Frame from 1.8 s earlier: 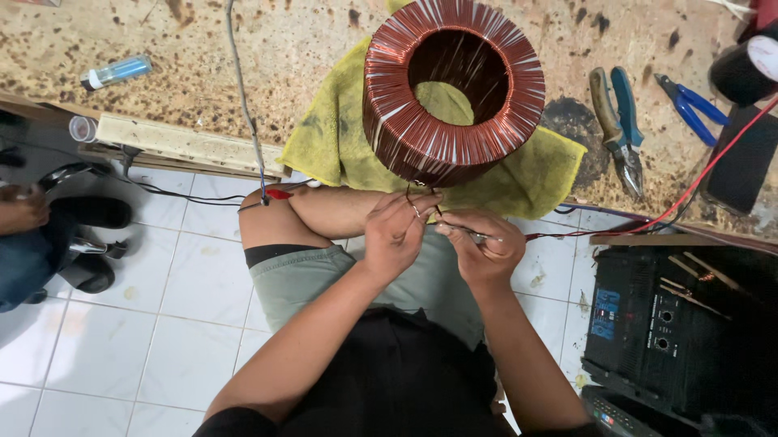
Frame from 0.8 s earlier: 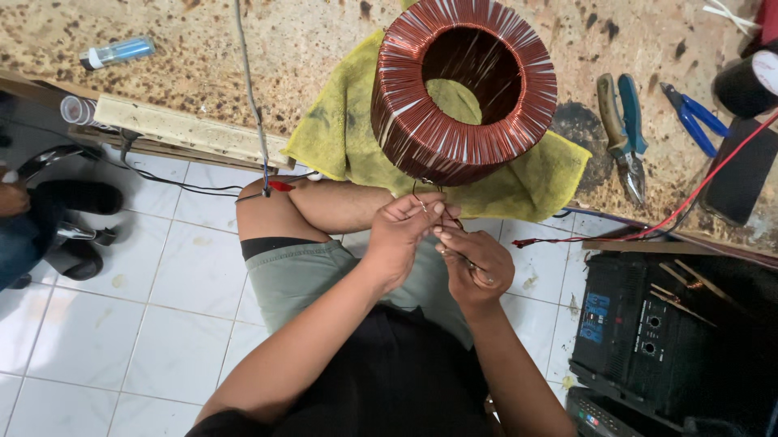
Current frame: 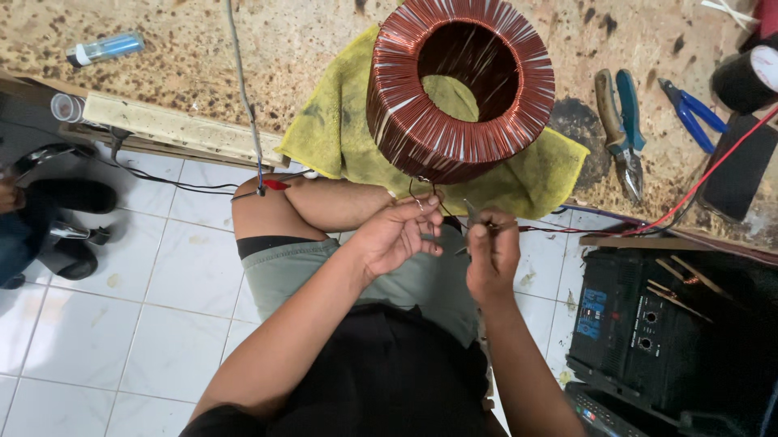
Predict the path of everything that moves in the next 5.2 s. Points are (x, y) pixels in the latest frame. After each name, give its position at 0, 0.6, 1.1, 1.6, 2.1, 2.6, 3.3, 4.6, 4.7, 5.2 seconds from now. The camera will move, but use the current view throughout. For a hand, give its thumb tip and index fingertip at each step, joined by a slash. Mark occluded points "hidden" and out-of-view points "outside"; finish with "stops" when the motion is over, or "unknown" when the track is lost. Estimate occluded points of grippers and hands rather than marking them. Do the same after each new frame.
black-handled scissors: (479, 226) (463, 307) (453, 321) (487, 240) (499, 260) (495, 303) (478, 268) (481, 255) (494, 251) (500, 283)
left hand: (437, 200)/(440, 204) (440, 205)/(444, 202) (441, 208)/(445, 203) (451, 214)/(445, 210) (450, 213)/(445, 211) (451, 214)/(446, 211) (453, 210)/(452, 210) (452, 213)/(451, 213) (451, 213)/(451, 212) (449, 208)/(450, 208)
right hand: (478, 226)/(475, 220) (434, 287)/(461, 291) (438, 268)/(462, 265) (465, 239)/(488, 231) (463, 263)/(501, 256) (456, 304)/(489, 302) (444, 260)/(471, 263) (455, 235)/(463, 237) (471, 223)/(473, 230) (510, 280)/(503, 263)

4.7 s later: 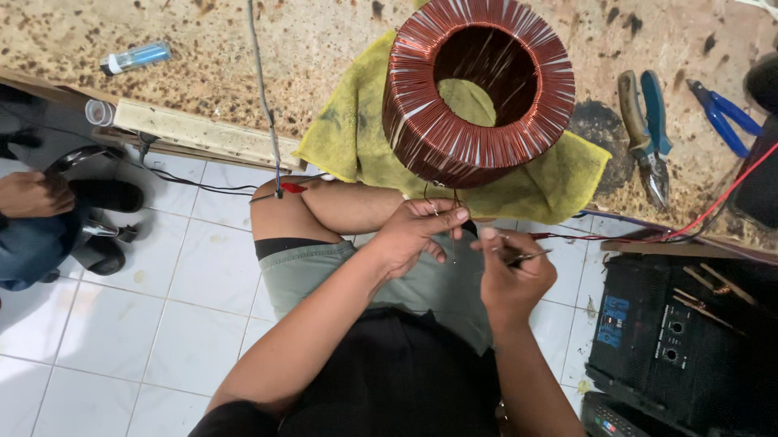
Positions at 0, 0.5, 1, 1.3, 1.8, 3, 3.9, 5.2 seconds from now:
black-handled scissors: (511, 256) (516, 288) (496, 250) (497, 265) (498, 289) (481, 285) (535, 288) (477, 280)
left hand: (467, 216)/(467, 216) (464, 212)/(466, 211) (466, 213)/(466, 218) (468, 212)/(464, 220) (466, 214)/(466, 222) (478, 221)/(481, 223) (476, 215)/(480, 214) (477, 217)/(477, 218)
right hand: (487, 227)/(489, 234) (527, 286)/(519, 269) (481, 245)/(489, 223) (477, 272)/(510, 242) (502, 289)/(535, 265) (491, 263)/(501, 240) (545, 290)/(545, 251) (446, 272)/(473, 277)

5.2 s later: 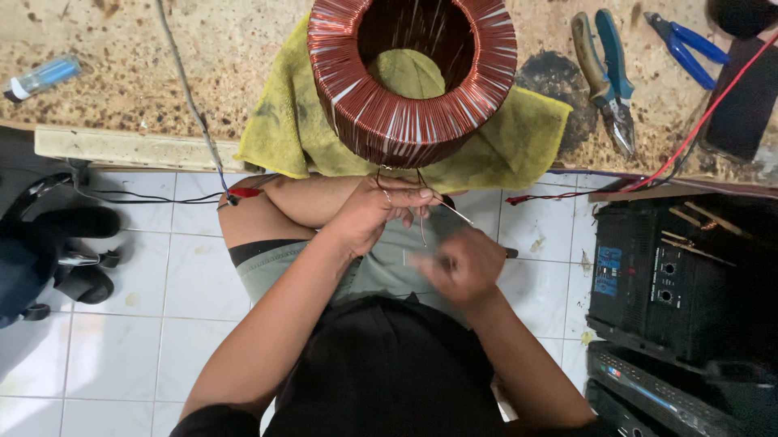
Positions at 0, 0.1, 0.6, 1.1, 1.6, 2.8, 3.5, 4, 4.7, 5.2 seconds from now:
black-handled scissors: (442, 261) (442, 329) (480, 208) (512, 250) (501, 284) (460, 258) (438, 228) (445, 244) (528, 50) (521, 75)
left hand: (433, 196)/(436, 196) (434, 196)/(440, 195) (433, 199)/(428, 202) (437, 195)/(433, 198) (439, 195)/(433, 199) (436, 198)/(441, 201) (447, 202)/(452, 201) (443, 206)/(449, 206) (425, 283)/(427, 300) (329, 269)/(316, 306)
right hand: (409, 257)/(439, 258) (398, 332)/(443, 323) (430, 213)/(440, 205) (432, 287)/(474, 254) (426, 310)/(456, 299) (423, 254)/(452, 261) (411, 219)/(436, 232) (407, 239)/(445, 236) (530, 52)/outside outside

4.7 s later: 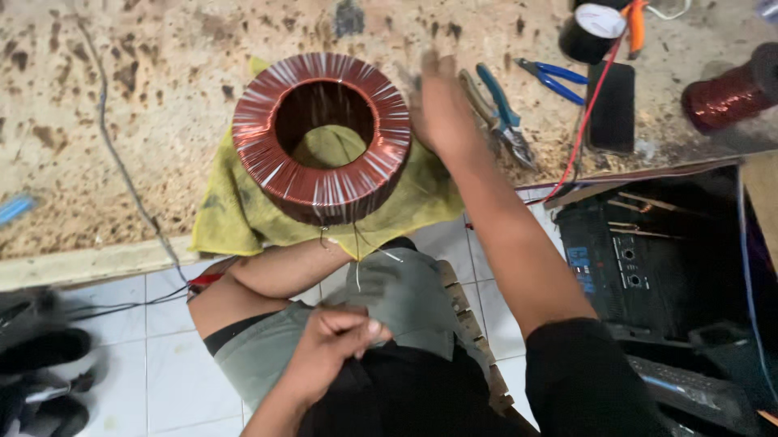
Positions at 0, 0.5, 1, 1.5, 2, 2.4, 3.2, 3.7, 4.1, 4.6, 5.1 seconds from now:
black-handled scissors: (416, 97) (421, 123) stops
red and black digital multimeter: hidden hidden outside outside outside outside (414, 19) stops
red test probe with lead: hidden hidden hidden hidden hidden hidden hidden (433, 260) (387, 325) (297, 415) (368, 357)
black test probe with lead: hidden hidden hidden hidden hidden hidden hidden hidden (384, 323) (294, 405) (367, 364)
left hand: (378, 322)/(387, 337) (298, 333)/(293, 374) (272, 325)/(287, 342) (249, 324)/(271, 338) (248, 326)/(267, 337) (246, 323)/(260, 324) (276, 312)/(286, 324) (441, 323)/(426, 256) (409, 322)/(410, 322) (366, 394)/(363, 330) (362, 373)/(362, 340)
right hand: (417, 99)/(434, 49) (623, 67)/(623, 50) outside outside (393, 17)/outside (389, 59)/(445, 11) (489, 200)/(510, 187) (550, 179)/(521, 192) (591, 181)/(582, 180) (464, 295)/(461, 262) (396, 329)/(387, 319)

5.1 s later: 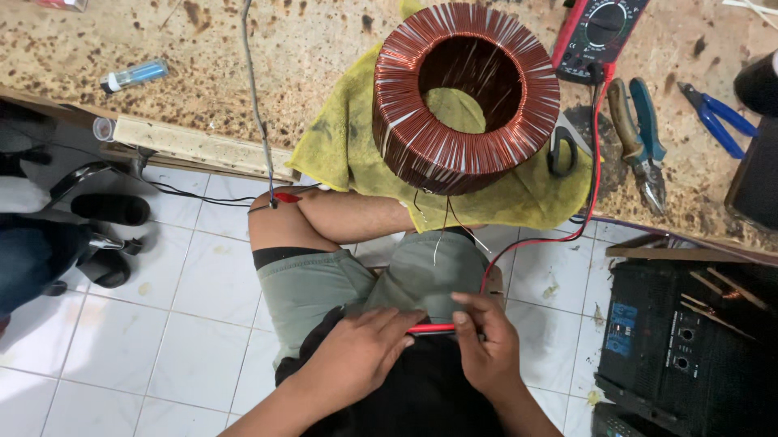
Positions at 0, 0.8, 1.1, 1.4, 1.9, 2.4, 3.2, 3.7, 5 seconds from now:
red test probe with lead: (419, 329) (478, 291) (455, 278) (452, 278) (459, 262) (437, 245) (450, 225) (447, 242) (449, 247)
black test probe with lead: (417, 335) (466, 281) (442, 278) (426, 267) (411, 265) (409, 260) (415, 261) stops
left hand: (412, 341)/(423, 311) (435, 273)/(435, 250) (430, 262)/(438, 248) (416, 247)/(408, 275) (407, 246)/(394, 275) (411, 249)/(418, 263) stops
right hand: (456, 315)/(447, 303) (467, 295)/(469, 284) (446, 281)/(448, 267) (447, 280)/(446, 263) (454, 267)/(466, 239) (418, 222)/(422, 211) (436, 203)/(433, 186) (433, 221)/(438, 204) (438, 225)/(435, 218)

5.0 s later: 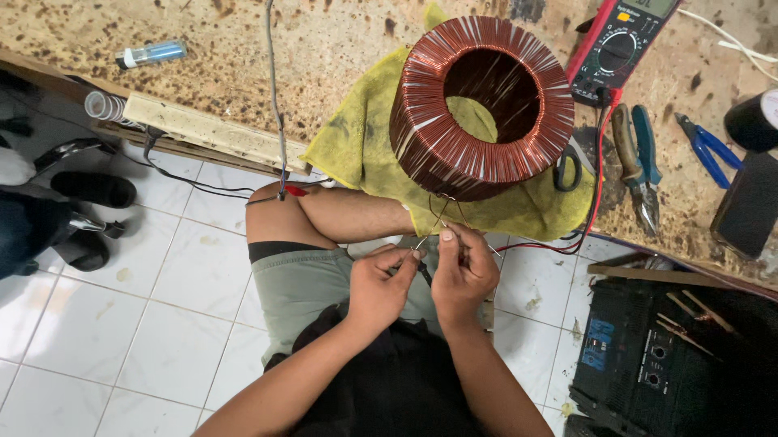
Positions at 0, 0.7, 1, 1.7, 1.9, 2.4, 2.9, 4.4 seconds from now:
red test probe with lead: (459, 252) (452, 253) (452, 254) (451, 256) (451, 255) (474, 283) (464, 244) (480, 249)
black test probe with lead: (422, 268) (419, 268) (420, 268) (420, 268) (419, 269) (418, 270) (411, 268) (395, 296)
left hand: (415, 253)/(423, 264) (414, 252)/(421, 266) (414, 253)/(422, 264) (414, 254)/(423, 265) (414, 253)/(421, 266) (412, 253)/(421, 262) (407, 251)/(415, 259) (389, 274)/(397, 284)
right hand: (450, 231)/(448, 224) (440, 231)/(445, 225) (443, 229)/(443, 227) (436, 229)/(440, 224) (437, 228)/(440, 224) (470, 252)/(455, 269) (441, 217)/(427, 224) (450, 228)/(437, 225)

